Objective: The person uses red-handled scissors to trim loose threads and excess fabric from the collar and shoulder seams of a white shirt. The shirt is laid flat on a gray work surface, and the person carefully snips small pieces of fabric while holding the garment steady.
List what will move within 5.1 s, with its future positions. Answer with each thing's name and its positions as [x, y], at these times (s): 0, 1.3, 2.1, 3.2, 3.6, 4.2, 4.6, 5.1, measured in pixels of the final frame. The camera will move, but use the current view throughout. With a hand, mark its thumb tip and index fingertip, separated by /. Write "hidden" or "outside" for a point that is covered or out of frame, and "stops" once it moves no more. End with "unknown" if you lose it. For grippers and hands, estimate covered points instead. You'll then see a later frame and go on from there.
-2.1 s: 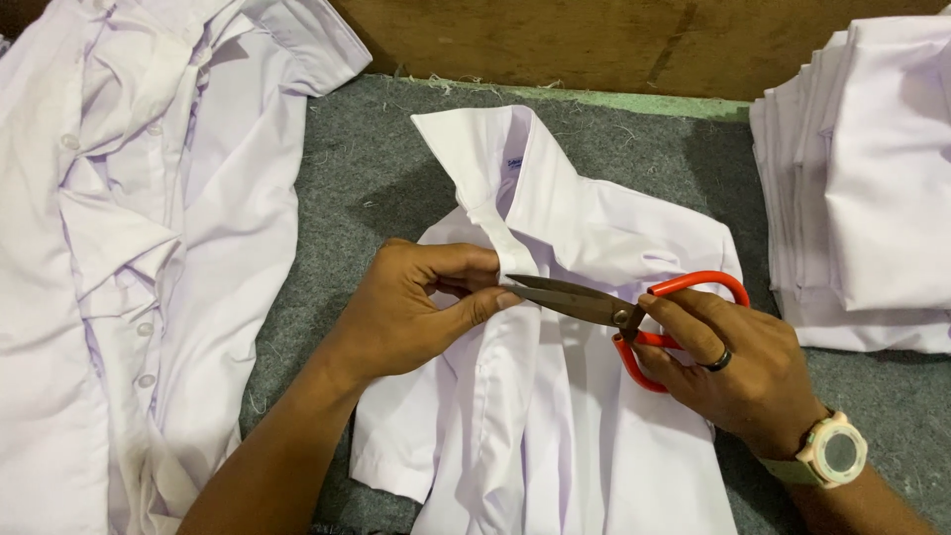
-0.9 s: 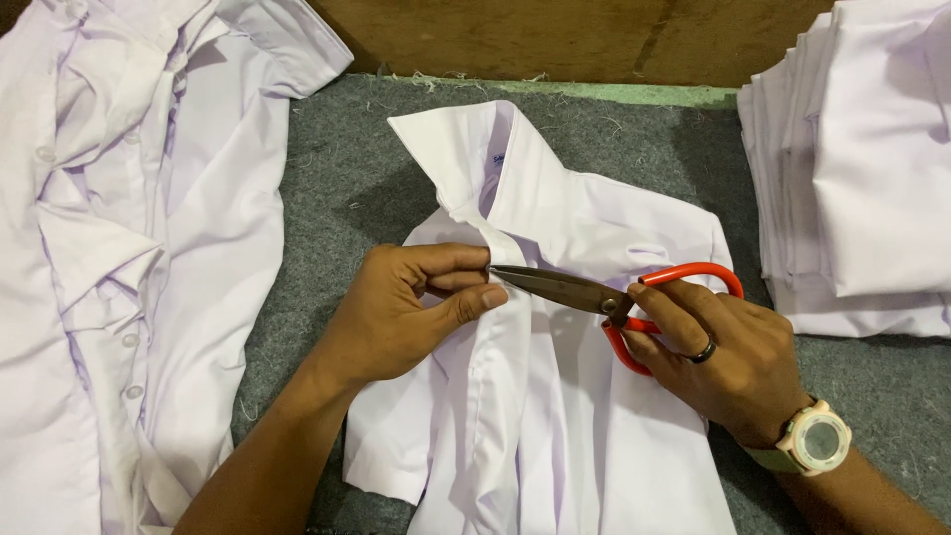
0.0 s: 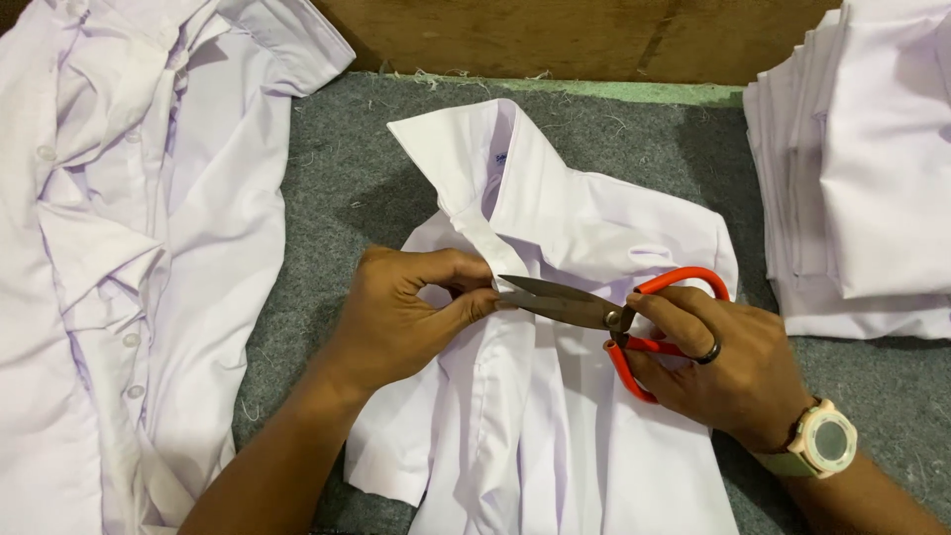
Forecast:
red-handled scissors: [618, 318] [615, 317] [612, 319] [646, 298] [648, 323] [648, 368] [643, 358] [643, 355]
white collared shirt: [550, 349] [548, 343] [550, 343] [549, 338] [551, 334] [546, 329] stops
left hand: [500, 293]/[495, 292] [519, 311]/[512, 299] [514, 310]/[511, 294] [498, 290]/[500, 233] [508, 381]/[513, 214] [499, 379]/[480, 170] [498, 369]/[480, 168] [494, 351]/[489, 175]
right hand: [628, 336]/[642, 301] [632, 341]/[638, 303] [628, 344]/[634, 302] [657, 337]/[668, 278] [646, 357]/[671, 301] [661, 377]/[665, 336] [660, 371]/[663, 330] [665, 365]/[666, 334]

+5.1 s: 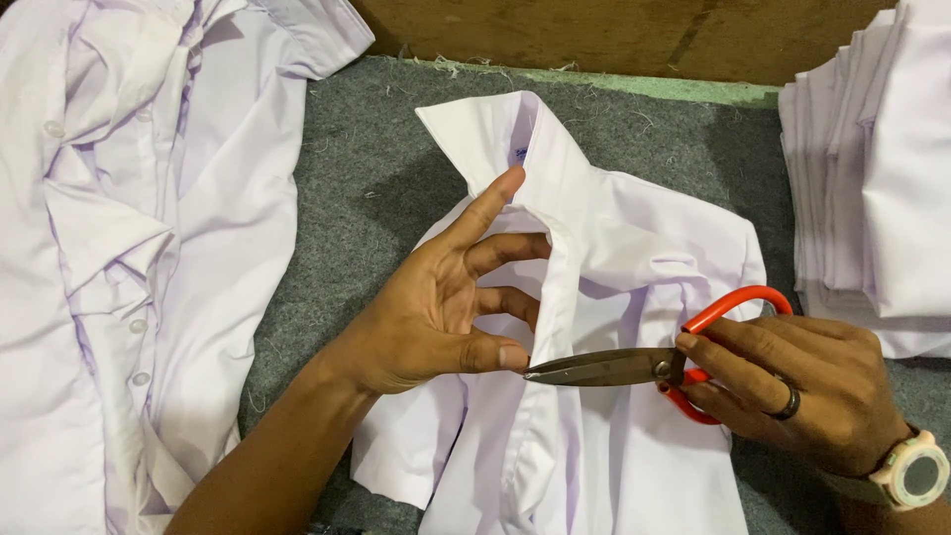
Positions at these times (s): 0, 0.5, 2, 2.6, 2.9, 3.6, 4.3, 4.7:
red-handled scissors: [667, 367] [664, 371] [660, 370] [657, 368] [658, 369] [659, 369] [652, 370] [645, 372]
left hand: [518, 362]/[516, 172] [521, 354]/[519, 178] [519, 348]/[515, 178] [528, 345]/[518, 182] stops
right hand: [689, 378]/[693, 347] [683, 384]/[688, 348] [672, 382]/[675, 336] [670, 378]/[675, 340] [672, 381]/[679, 342] [669, 384]/[679, 339] [662, 369]/[664, 332] [653, 370]/[660, 339]

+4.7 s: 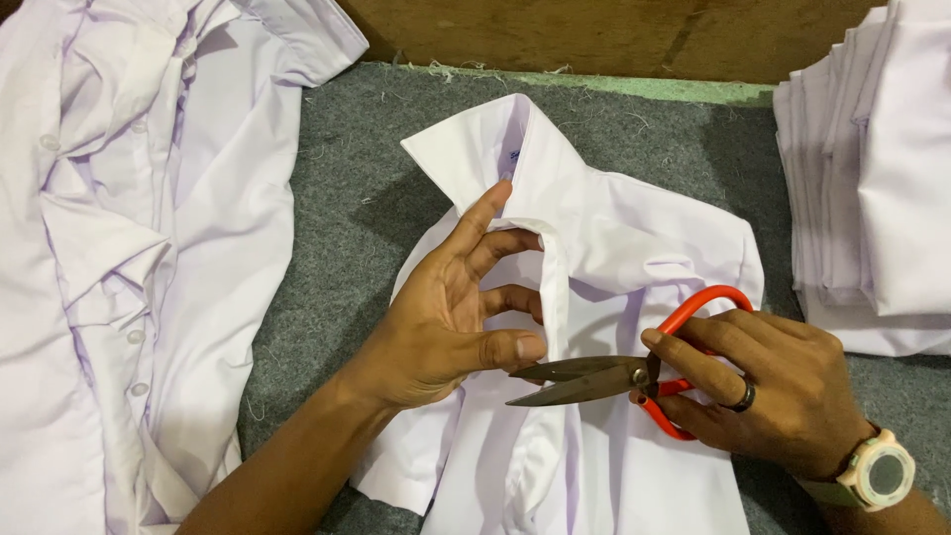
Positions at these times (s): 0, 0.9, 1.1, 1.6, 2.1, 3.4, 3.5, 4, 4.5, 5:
red-handled scissors: [643, 374] [654, 363] [657, 362] [680, 356] [668, 367] [629, 374] [628, 370] [626, 376] [602, 378] [590, 383]
left hand: [530, 347]/[508, 185] [529, 346]/[478, 164] [534, 338]/[520, 189] [522, 417]/[553, 341] [496, 383]/[511, 358] [478, 352]/[486, 355] [484, 355]/[487, 357] [490, 365]/[489, 363] [492, 360]/[486, 365] [505, 370]/[497, 377]
right hand: [652, 373]/[658, 341] [657, 383]/[663, 329] [663, 378]/[664, 325] [679, 381]/[684, 319] [678, 398]/[676, 333] [660, 403]/[636, 350] [654, 400]/[628, 343] [649, 399]/[624, 344] [627, 408]/[607, 349] [617, 412]/[595, 356]

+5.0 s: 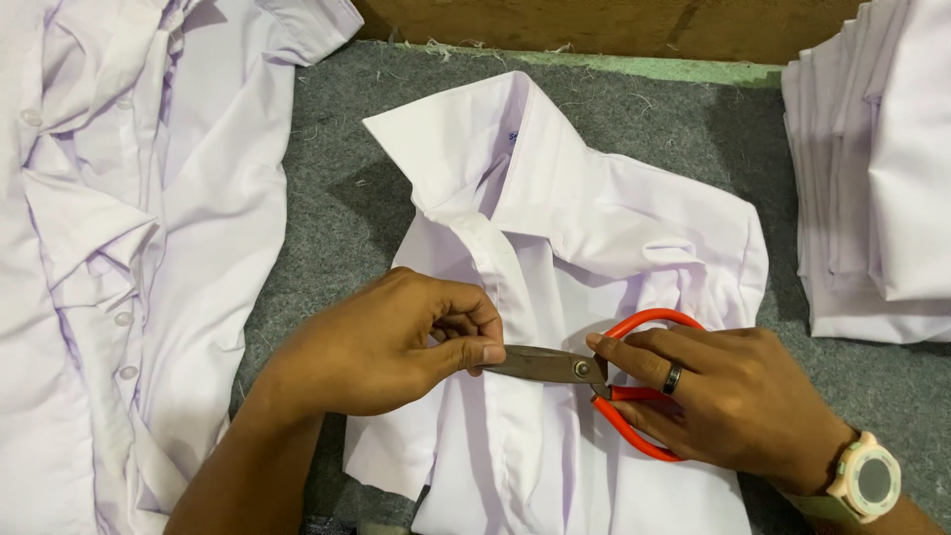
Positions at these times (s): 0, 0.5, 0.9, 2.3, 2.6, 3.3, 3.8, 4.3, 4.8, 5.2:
red-handled scissors: [588, 369] [589, 370] [666, 326] [740, 239] [756, 225] [722, 284] [738, 236] [693, 274] [752, 254] [678, 245]
white collared shirt: [557, 321] [556, 325] [556, 330] [524, 324] [535, 338] [527, 335] [523, 316] [524, 330] [537, 354] [525, 356]
left hand: [501, 354]/[493, 361] [497, 357]/[487, 365] [361, 245]/[372, 263] [283, 155]/[256, 115] [483, 226]/[456, 142] [515, 243]/[511, 222] [466, 219]/[431, 243] [420, 152]/[446, 143] [553, 303]/[574, 226] [582, 344]/[593, 233]
right hand: [616, 398]/[594, 340] [614, 396]/[596, 341] [679, 364]/[681, 298] [704, 287]/[752, 207] [711, 268]/[760, 216] [684, 330]/[722, 268] [686, 279]/[744, 220] [691, 307]/[689, 257] [698, 285]/[763, 227] [637, 291]/[679, 226]

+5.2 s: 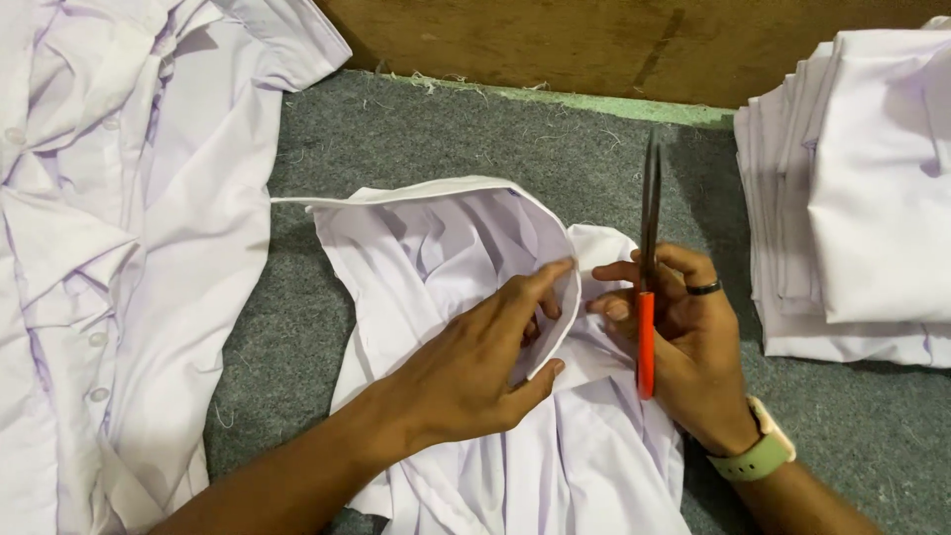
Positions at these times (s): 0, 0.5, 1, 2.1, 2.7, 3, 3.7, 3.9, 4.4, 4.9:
red-handled scissors: [646, 275] [595, 219] [613, 282] [637, 259] [629, 259] [625, 259] [627, 240] [641, 232] [612, 269] [679, 242]
white collared shirt: [505, 379] [496, 372] [501, 366] [505, 345] [501, 343] [502, 341] [505, 342] [507, 335] [503, 329] [501, 327]
left hand: [560, 368]/[570, 264] [523, 257]/[540, 201] [508, 233]/[511, 231] [278, 117]/[280, 121] [356, 181]/[348, 125] [351, 156]/[363, 136] [309, 162]/[326, 193] [337, 185]/[351, 177] [351, 186]/[362, 140] [340, 186]/[339, 128]
right hand: [610, 317]/[647, 257] [580, 254]/[578, 224] [592, 340]/[605, 275] [644, 300]/[652, 248] [611, 301]/[644, 244] [609, 301]/[633, 243] [611, 282]/[637, 233] [625, 269]/[646, 221] [596, 315]/[618, 241] [663, 280]/[682, 217]

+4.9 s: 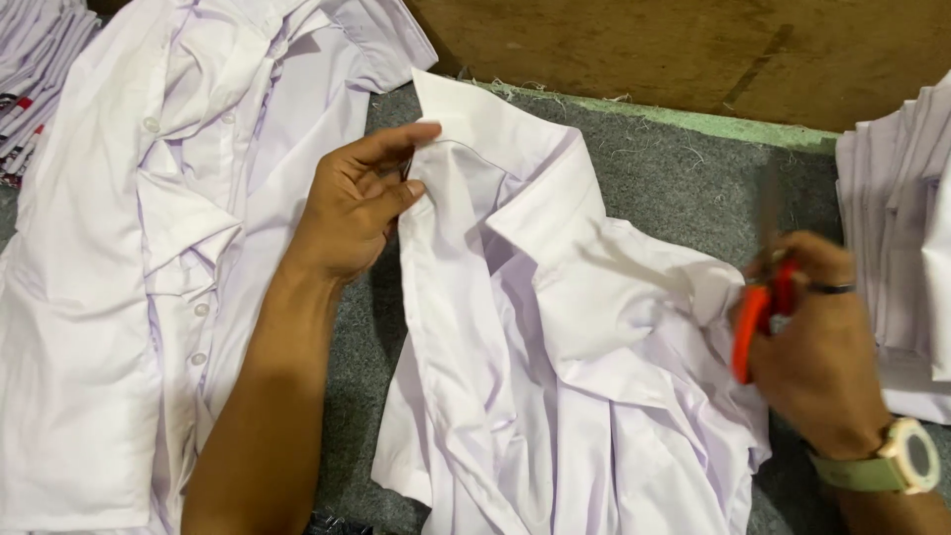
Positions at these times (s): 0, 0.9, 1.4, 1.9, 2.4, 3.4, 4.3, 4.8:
red-handled scissors: [765, 272] [779, 260] [879, 258] [750, 260] [851, 276] [672, 344] [662, 343] [658, 341]
white collared shirt: [565, 339] [537, 368] [545, 332] [506, 336] [538, 329] [532, 348] stops
left hand: [426, 188]/[432, 133] [470, 187]/[459, 122] [433, 153]/[420, 111] [433, 163]/[432, 138] [472, 243]/[481, 122] [528, 329]/[547, 315] [542, 316]/[545, 315] [536, 310]/[539, 318]
right hand: [742, 310]/[772, 247] [735, 292]/[773, 271] [809, 270]/[897, 247] [703, 300]/[748, 255] [799, 284]/[897, 240] [701, 381]/[671, 313] [693, 376]/[681, 321] [685, 373]/[670, 328]

